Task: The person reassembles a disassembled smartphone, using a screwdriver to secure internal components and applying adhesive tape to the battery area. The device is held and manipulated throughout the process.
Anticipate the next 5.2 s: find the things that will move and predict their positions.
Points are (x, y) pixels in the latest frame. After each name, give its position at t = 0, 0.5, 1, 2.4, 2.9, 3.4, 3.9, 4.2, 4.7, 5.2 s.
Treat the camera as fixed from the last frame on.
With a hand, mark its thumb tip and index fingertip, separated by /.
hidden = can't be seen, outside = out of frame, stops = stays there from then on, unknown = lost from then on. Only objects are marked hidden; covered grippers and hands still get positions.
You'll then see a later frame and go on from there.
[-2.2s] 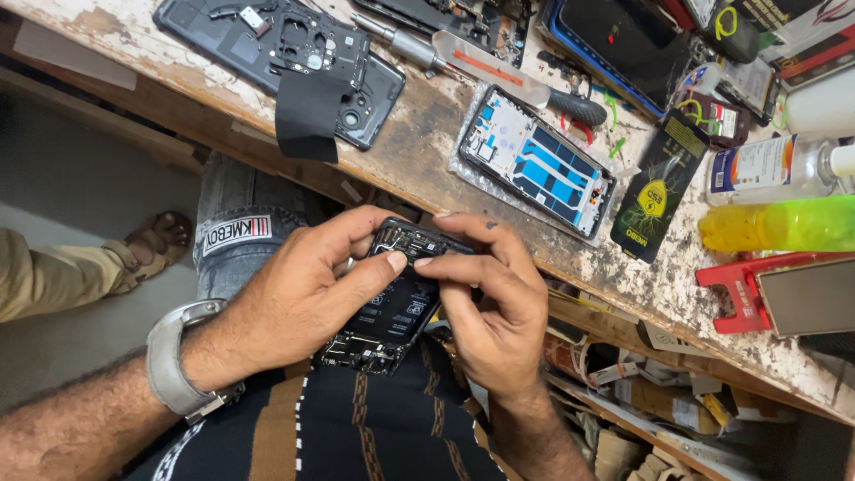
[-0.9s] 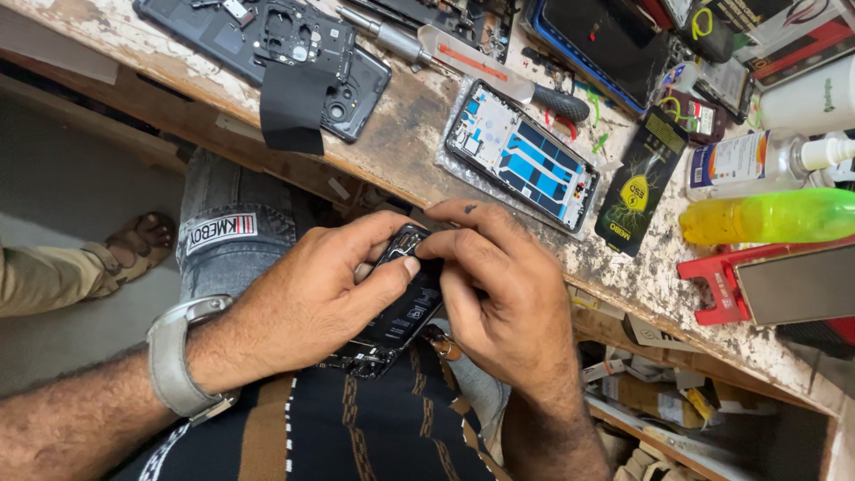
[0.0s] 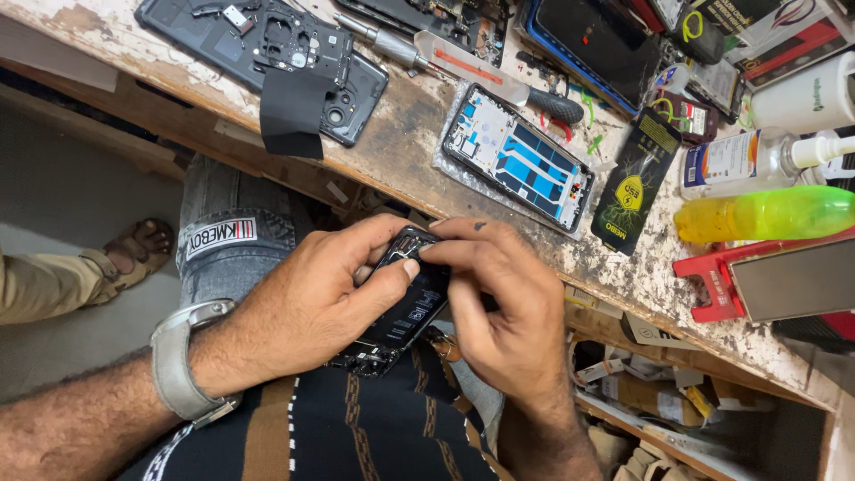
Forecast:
opened black smartphone with exposed battery: (395, 305) (394, 303) (383, 298) (394, 236) (397, 236) (390, 231) (359, 230) (300, 220) (286, 225) (265, 146)
flat metal pry tool with red stripe: (472, 68) (472, 68) (472, 68) (472, 68) (472, 68) (472, 68) (472, 68) (472, 68) (472, 68) (485, 38)
left hand: (411, 270)/(401, 273) (410, 268)/(415, 258) (398, 262)/(413, 241) (339, 176)/(356, 157) (350, 198)/(358, 158) (333, 181)/(352, 145) (356, 189)/(345, 127) (297, 179)/(290, 119) (267, 151)/(285, 107) (224, 82)/(259, 55)
right hand: (466, 272)/(439, 251) (462, 269)/(434, 261) (453, 257)/(450, 232) (458, 264)/(466, 218) (462, 255)/(466, 214) (458, 259)/(465, 217) (411, 270)/(423, 226) (477, 263)/(480, 239) (511, 63)/(525, 34) (496, 47)/(502, 22)

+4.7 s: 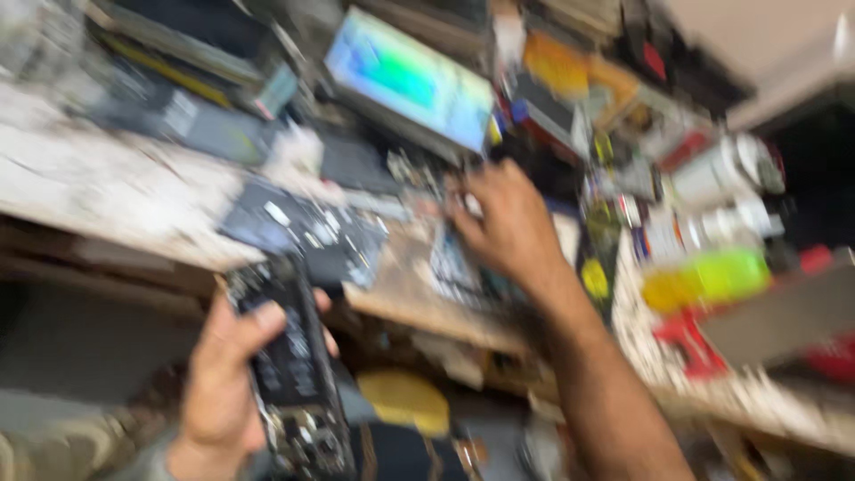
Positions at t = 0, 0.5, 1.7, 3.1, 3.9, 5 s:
opened black smartphone with exposed battery: (290, 367) (268, 305) (351, 341) (353, 361) (361, 363) (361, 382)
flat metal pry tool with red stripe: (430, 208) (426, 194) (395, 272) (396, 293) (396, 294) (411, 306)
left hand: (271, 313)/(282, 274) (236, 267)/(259, 239) (354, 312)/(356, 257) (360, 332)/(365, 282) (370, 340)/(369, 286) (372, 347)/(388, 308)
right hand: (447, 207)/(453, 186) (436, 195)/(437, 178) (402, 276)/(406, 263) (404, 293)/(407, 288) (402, 292)/(405, 293) (421, 305)/(422, 299)

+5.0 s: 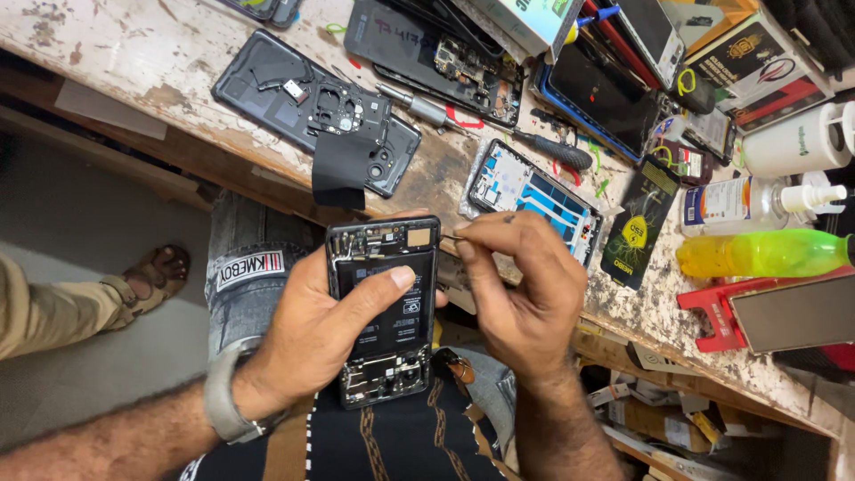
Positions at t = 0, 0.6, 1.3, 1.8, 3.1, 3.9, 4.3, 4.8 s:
opened black smartphone with exposed battery: (383, 310) (390, 327) (392, 337) (398, 344) (406, 346) (399, 327) stops
flat metal pry tool with red stripe: (457, 239) (456, 253) (455, 260) (461, 263) (472, 281) (478, 279) (454, 286) (449, 282)
left hand: (403, 275)/(424, 235) (418, 292)/(435, 273) (424, 305)/(436, 290) (430, 317)/(443, 306) (439, 327)/(449, 317) (419, 284)/(437, 268) (420, 289)/(435, 274) (424, 292)/(438, 268)
right hand: (465, 240)/(470, 233) (471, 249)/(470, 244) (464, 257)/(461, 254) (470, 266)/(470, 265) (485, 278)/(484, 275) (495, 294)/(487, 279) (469, 307)/(468, 290) (461, 300)/(461, 281)

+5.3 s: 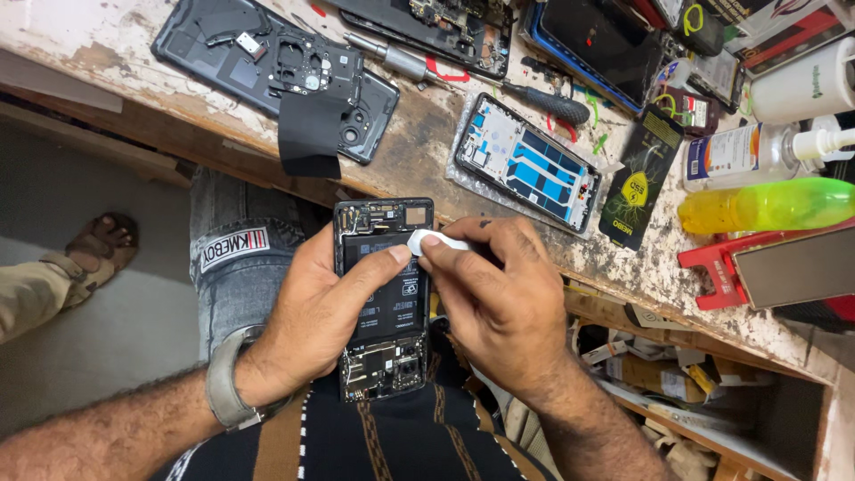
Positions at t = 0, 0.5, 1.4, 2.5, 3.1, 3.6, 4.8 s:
opened black smartphone with exposed battery: (383, 299) (384, 300) (385, 294) (397, 284) (386, 287) (383, 299) (391, 297)
flat metal pry tool with red stripe: (448, 244) (469, 255) (466, 224) (465, 231) (441, 230) (468, 275) (472, 276)
left hand: (394, 255)/(408, 233) (394, 254)/(408, 233) (396, 246)/(427, 221) (410, 260)/(422, 213) (403, 267)/(412, 220) (399, 272)/(426, 242) (405, 272)/(436, 246)
right hand: (431, 267)/(428, 239) (431, 272)/(424, 247) (476, 232)/(480, 226) (472, 229)/(475, 230) (453, 231)/(457, 238) (454, 232)/(457, 237) (468, 231)/(469, 232)

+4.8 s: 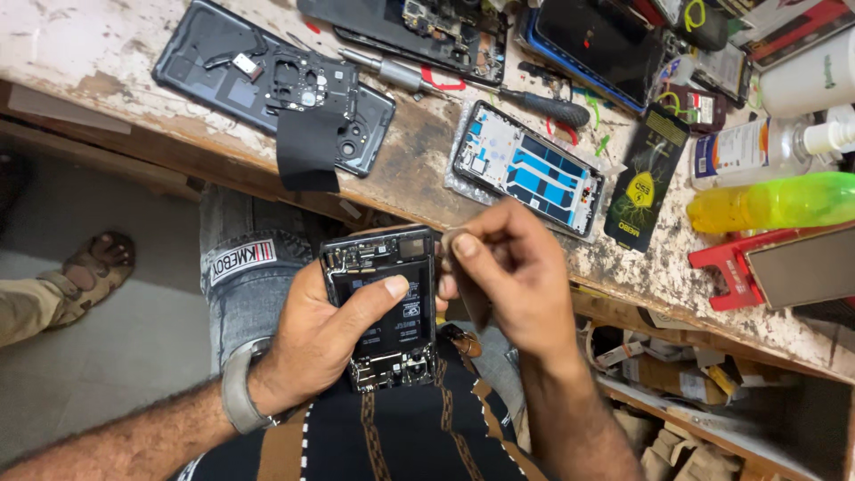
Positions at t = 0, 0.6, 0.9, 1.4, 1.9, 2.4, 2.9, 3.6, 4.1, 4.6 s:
flat metal pry tool with red stripe: (468, 283) (445, 238) (445, 236) (439, 234) hidden hidden hidden hidden hidden (492, 242)
left hand: (398, 282)/(429, 254) (397, 278)/(417, 242) (402, 278)/(416, 234) (400, 281)/(413, 236) (405, 291)/(426, 259) (406, 294)/(430, 272) (401, 279)/(422, 251) (398, 268)/(408, 234) (399, 272)/(412, 237) (400, 271)/(418, 241)
right hand: (462, 238)/(464, 238) (454, 250)/(453, 260) (449, 245)/(451, 260) (442, 243)/(447, 268) (453, 244)/(453, 281) (454, 248)/(460, 281) (438, 276)/(454, 240) (441, 275)/(444, 232) (431, 250)/(442, 235) (433, 246)/(448, 220)

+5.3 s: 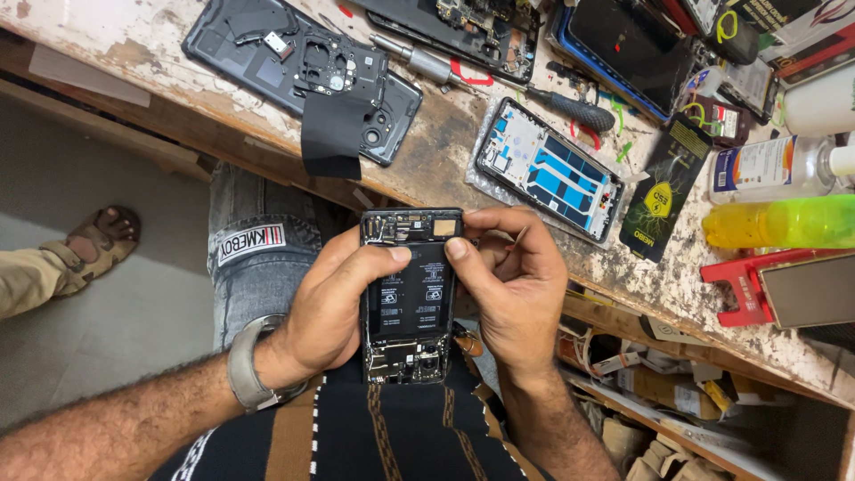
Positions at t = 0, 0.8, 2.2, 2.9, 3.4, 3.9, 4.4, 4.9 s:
flat metal pry tool with red stripe: (513, 249) (513, 248) (507, 266) hidden hidden (517, 275) (505, 277) hidden
left hand: (394, 255)/(432, 236) (400, 258)/(437, 238) (397, 270)/(440, 245) (398, 251)/(443, 242) (392, 242)/(432, 235) (383, 244)/(429, 238) (381, 239)/(410, 237) (389, 248)/(426, 242)
right hand: (456, 245)/(472, 221) (456, 248)/(473, 222) (455, 266)/(468, 249) (427, 286)/(434, 259) (466, 259)/(474, 241) (470, 271)/(475, 237) (456, 281)/(458, 230) (466, 252)/(475, 237)

